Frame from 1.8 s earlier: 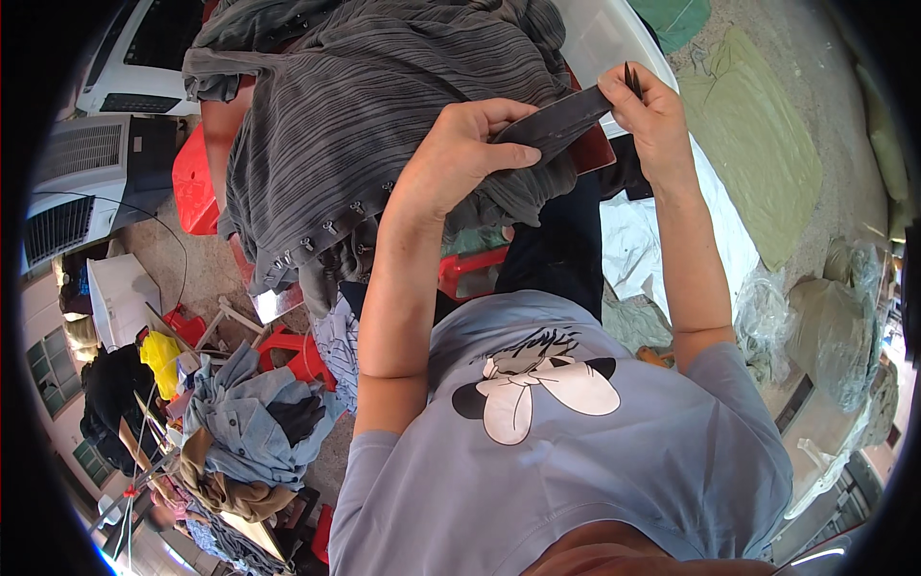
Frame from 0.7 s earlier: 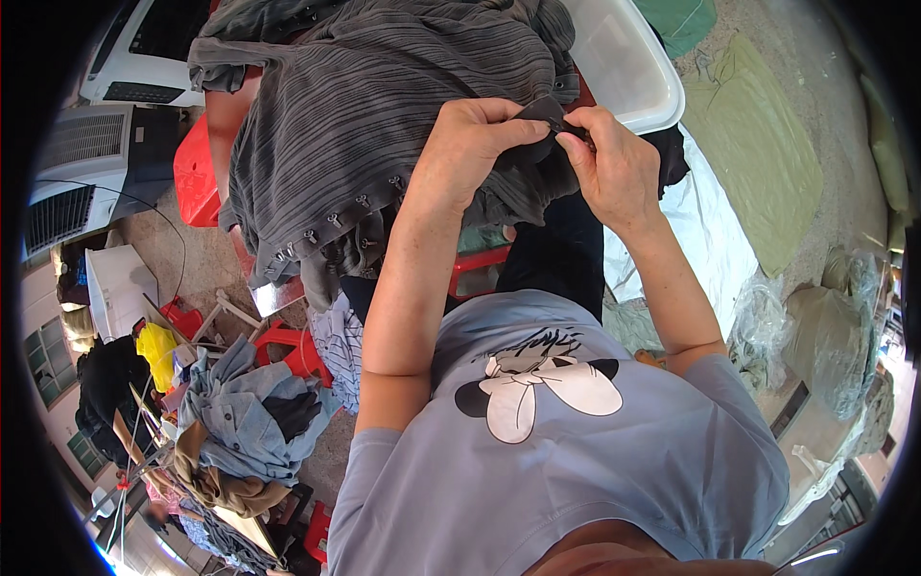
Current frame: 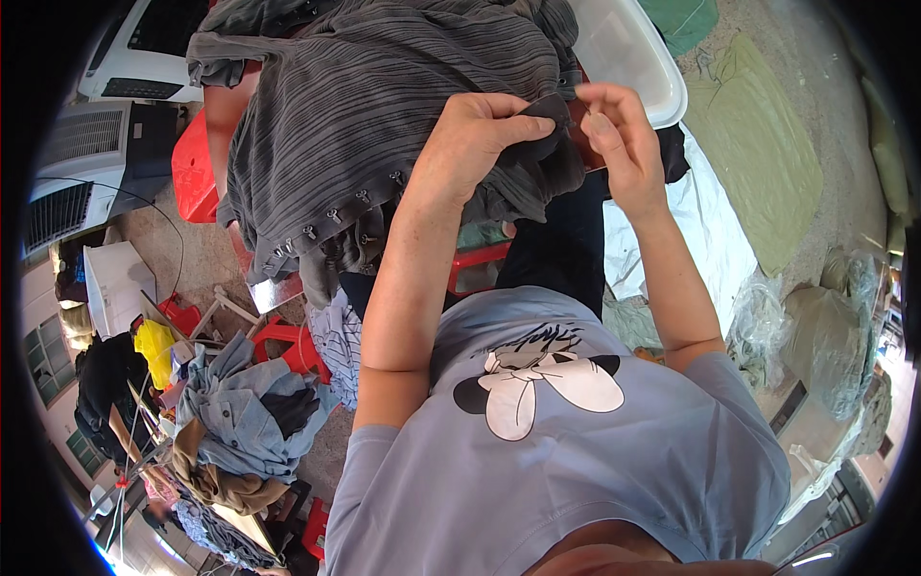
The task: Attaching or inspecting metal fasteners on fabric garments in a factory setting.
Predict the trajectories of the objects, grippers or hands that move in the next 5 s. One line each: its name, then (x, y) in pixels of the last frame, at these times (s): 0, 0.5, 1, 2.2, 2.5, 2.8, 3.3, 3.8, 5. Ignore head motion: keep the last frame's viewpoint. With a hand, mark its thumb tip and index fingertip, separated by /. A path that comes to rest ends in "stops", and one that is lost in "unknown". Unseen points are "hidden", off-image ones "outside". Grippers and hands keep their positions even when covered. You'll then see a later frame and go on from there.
dark grey ribbed garment with metal fasteners: (410, 124) (402, 117) (395, 119) (378, 108) stops
small black thread snips: (590, 112) (592, 105) (550, 128) (547, 115) (536, 133) stops
left hand: (546, 123)/(548, 120) (512, 116)/(521, 118) (500, 103)/(514, 106) (480, 116)/(493, 82) (479, 118)/(490, 86) (480, 120)/(492, 88) (478, 117)/(490, 88) stops
right hand: (586, 120)/(577, 101) (562, 109)/(557, 106) (533, 137)/(546, 110) (533, 124)/(539, 98) (517, 142)/(528, 117) (515, 141)/(525, 125) (516, 142)/(530, 125) (520, 138)/(532, 122) (516, 137)/(533, 118)

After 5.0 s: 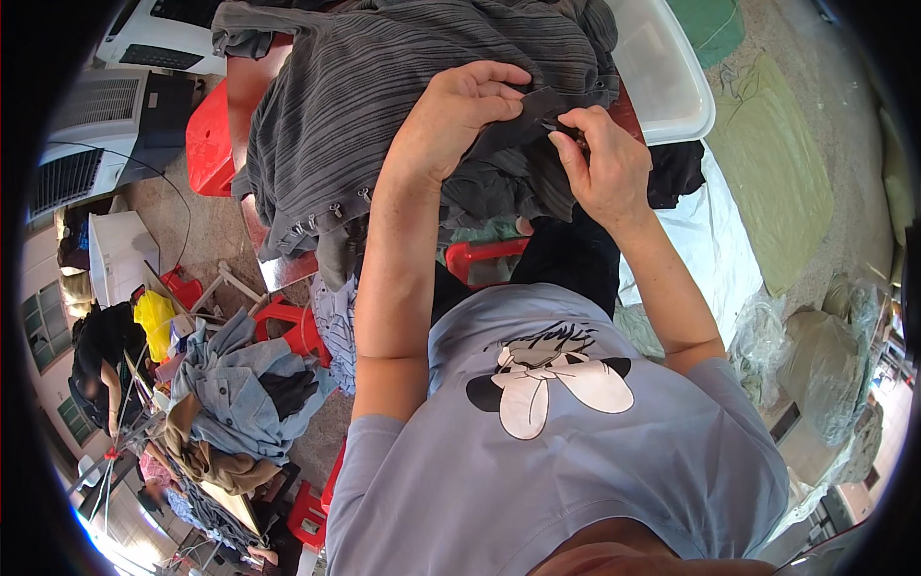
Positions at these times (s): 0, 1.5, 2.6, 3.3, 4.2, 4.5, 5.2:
dark grey ribbed garment with metal fasteners: (416, 94) (417, 90) (399, 79) (402, 79) (402, 80) stops
small black thread snips: (566, 131) (557, 121) (542, 122) (532, 122) (546, 95) (551, 87) (574, 94)
left hand: (516, 106)/(524, 78) (517, 99)/(523, 70) (491, 100)/(505, 75) (491, 96)/(503, 72) (494, 98)/(508, 73) (500, 119)/(515, 79) (504, 98)/(515, 95)
right hand: (552, 135)/(571, 118) (547, 124)/(567, 112) (531, 131)/(545, 108) (524, 131)/(536, 113) (530, 106)/(527, 78) (532, 100)/(534, 109) (539, 85)/(544, 63)

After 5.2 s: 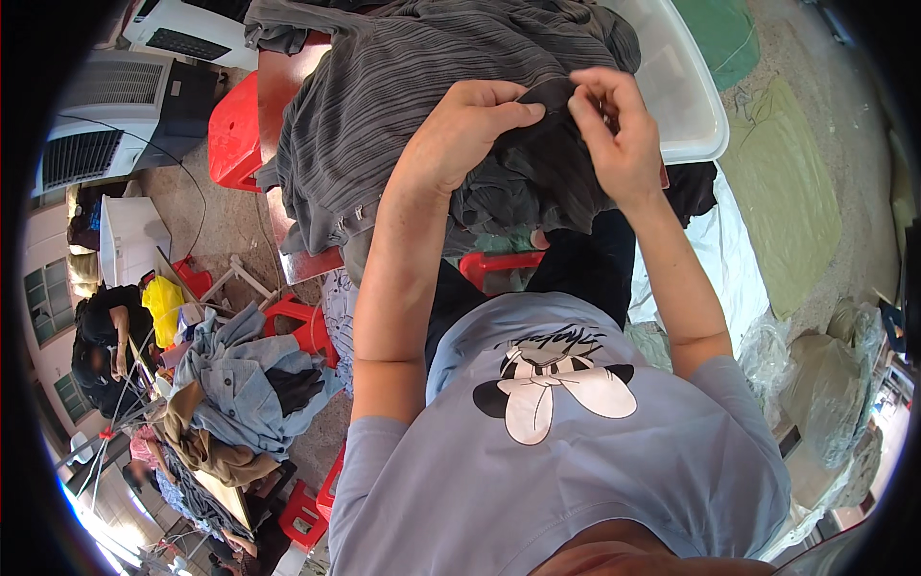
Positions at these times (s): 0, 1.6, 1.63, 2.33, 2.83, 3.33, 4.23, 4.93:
dark grey ribbed garment with metal fasteners: (435, 89) (433, 91) (433, 91) (437, 93) (435, 94) (436, 93) (421, 71) (426, 71)
small black thread snips: (602, 112) (563, 112) (563, 112) (561, 111) (559, 110) (558, 113) (558, 119) (540, 114)
left hand: (537, 112)/(546, 110) (531, 96)/(534, 109) (531, 96)/(535, 108) (533, 94)/(540, 101) (534, 96)/(538, 104) (532, 99)/(540, 104) (483, 96)/(492, 104) (488, 105)/(494, 110)
right hand: (569, 101)/(575, 81) (552, 115)/(569, 107) (554, 115)/(571, 107) (554, 118)/(571, 108) (553, 116)/(570, 109) (571, 102)/(570, 89) (531, 117)/(542, 91) (523, 115)/(533, 97)

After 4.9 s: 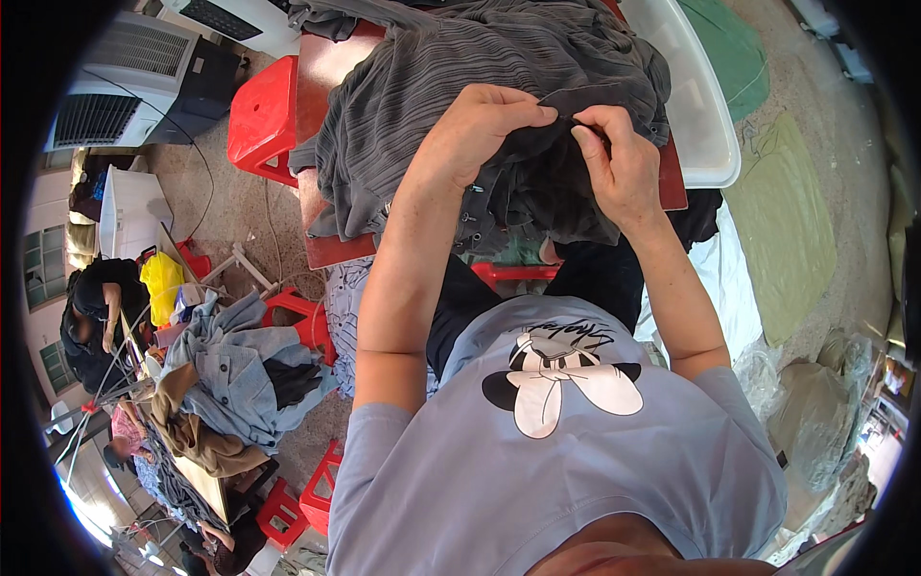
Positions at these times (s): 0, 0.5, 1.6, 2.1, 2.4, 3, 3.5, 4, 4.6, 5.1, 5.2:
dark grey ribbed garment with metal fasteners: (492, 75) (488, 77) (481, 82) (482, 82) (482, 83) (488, 82) (487, 81) (486, 86) (494, 100) stops
small black thread snips: (591, 130) (596, 100) (548, 120) (549, 122) (549, 121) (544, 121) (547, 123) (551, 125) (520, 145) (533, 131) (552, 127)
left hand: (547, 115)/(549, 120) (520, 141)/(534, 121) (515, 107)/(519, 112) (519, 106)/(520, 114) (518, 104)/(521, 113) (518, 109)/(522, 112) (513, 114)/(518, 107) (475, 126)/(483, 100) (487, 130)/(483, 93) (492, 128)/(478, 94) (489, 127)/(475, 94)
right hand: (576, 129)/(586, 114) (573, 109)/(578, 117) (544, 132)/(555, 114) (544, 132)/(555, 117) (546, 131)/(555, 116) (544, 132)/(554, 119) (536, 112)/(538, 111) (521, 125)/(538, 101) (514, 149)/(513, 129) (519, 132)/(527, 119) (522, 127)/(531, 116)

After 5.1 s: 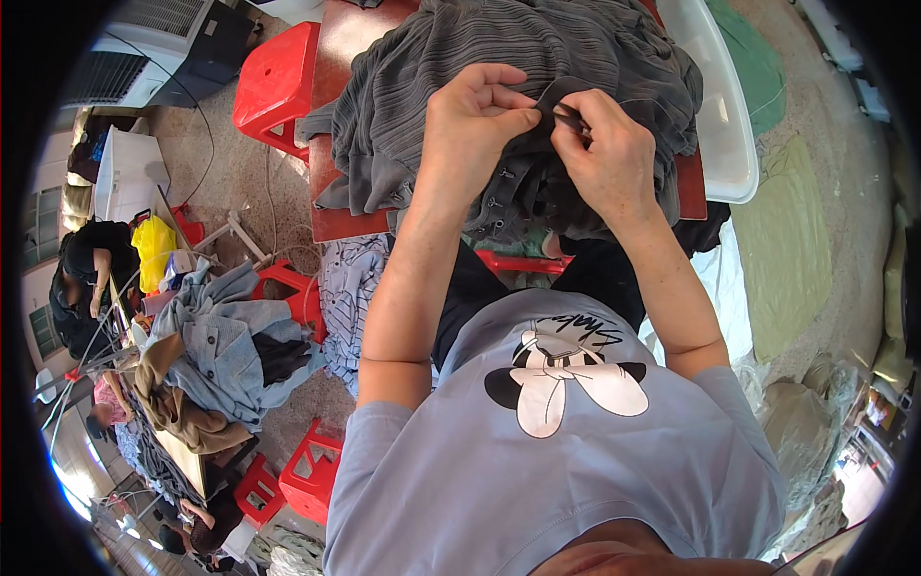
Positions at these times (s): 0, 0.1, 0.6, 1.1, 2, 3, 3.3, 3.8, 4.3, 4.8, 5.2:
dark grey ribbed garment with metal fasteners: (540, 89) (538, 89) (537, 82) (530, 75) (485, 78) (468, 83) (475, 85) (478, 85) (482, 86) stops
small black thread snips: (573, 122) (592, 122) (574, 132) (588, 129) hidden (510, 135) (509, 139) (508, 134) (529, 136) (519, 136) (517, 137)
left hand: (532, 114)/(520, 77) (529, 112)/(517, 77) (530, 115)/(518, 80) (522, 115)/(515, 84) (466, 98)/(480, 107) (472, 104)/(484, 100) (477, 106)/(488, 100) (478, 102)/(490, 99) (482, 105)/(492, 99) stops
right hand: (558, 122)/(568, 110) (561, 118)/(571, 108) (559, 129)/(563, 116) (566, 136)/(580, 107) (534, 73)/(547, 80) (504, 148)/(514, 121) (502, 152)/(512, 129) (499, 147)/(511, 126) (507, 137)/(519, 121) (508, 146)/(519, 124) (505, 145)/(515, 127)

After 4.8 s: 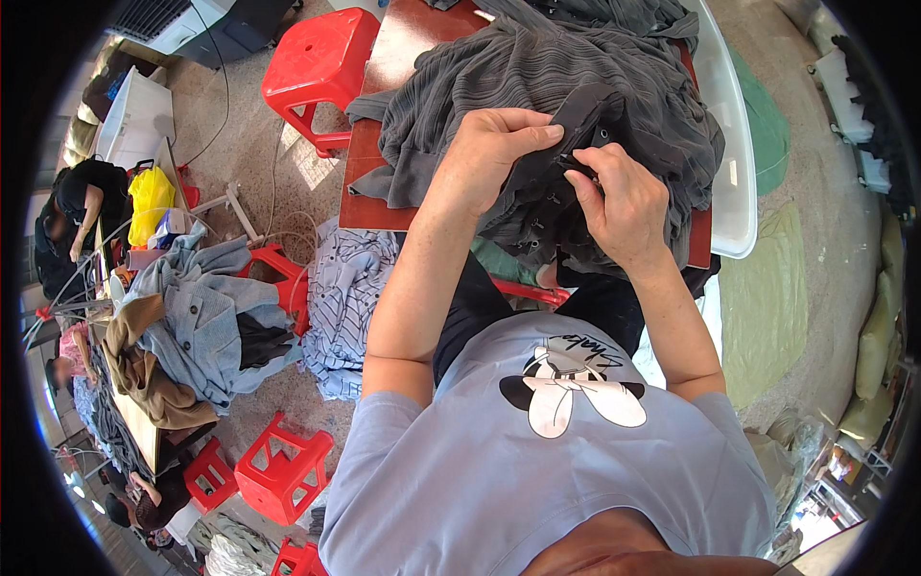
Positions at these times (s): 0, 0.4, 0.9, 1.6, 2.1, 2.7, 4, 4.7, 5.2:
dark grey ribbed garment with metal fasteners: (557, 115) (557, 116) (560, 112) (548, 117) (551, 122) (552, 123) (544, 126) stops
small black thread snips: (580, 167) (577, 167) (610, 135) (592, 143) (579, 148) (576, 146) (592, 143) (573, 153) (588, 160)
left hand: (555, 130)/(560, 127) (556, 131)/(560, 127) (561, 128)/(566, 127) (541, 134)/(545, 138) (541, 142)/(548, 140) (539, 143)/(548, 139) (528, 146)/(534, 136) stops
right hand: (567, 173)/(583, 157) (563, 172)/(579, 159) (593, 138)/(598, 126) (598, 109)/(612, 115) (564, 154)/(581, 140) (563, 151)/(580, 139) (574, 141)/(588, 126) (554, 156)/(570, 144) (565, 155)/(574, 150)

